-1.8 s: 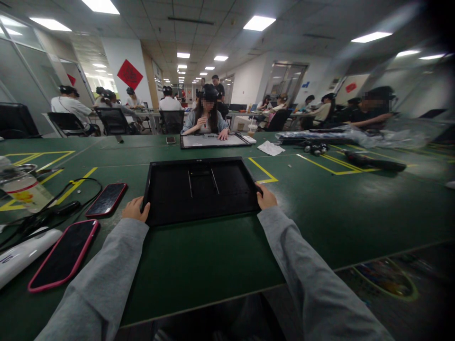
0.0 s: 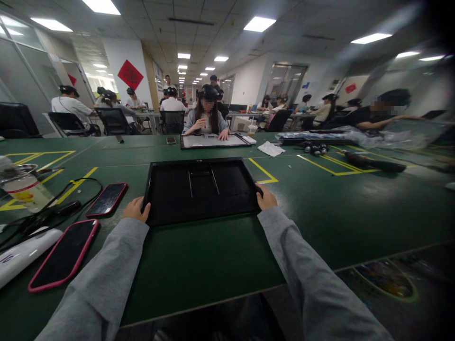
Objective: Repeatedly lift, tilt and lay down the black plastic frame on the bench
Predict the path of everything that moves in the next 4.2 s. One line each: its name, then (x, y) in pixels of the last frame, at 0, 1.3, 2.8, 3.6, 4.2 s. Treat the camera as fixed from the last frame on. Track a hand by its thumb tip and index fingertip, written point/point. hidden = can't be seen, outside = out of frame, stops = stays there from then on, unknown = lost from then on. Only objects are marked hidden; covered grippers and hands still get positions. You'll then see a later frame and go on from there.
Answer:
black plastic rectangular frame: (203, 190) (201, 165) (203, 188) stops
left hand: (149, 203)/(146, 198) (140, 198)/(129, 183) (149, 202)/(148, 196) stops
right hand: (259, 194)/(256, 183) (275, 184)/(279, 170) (262, 193)/(259, 183) stops

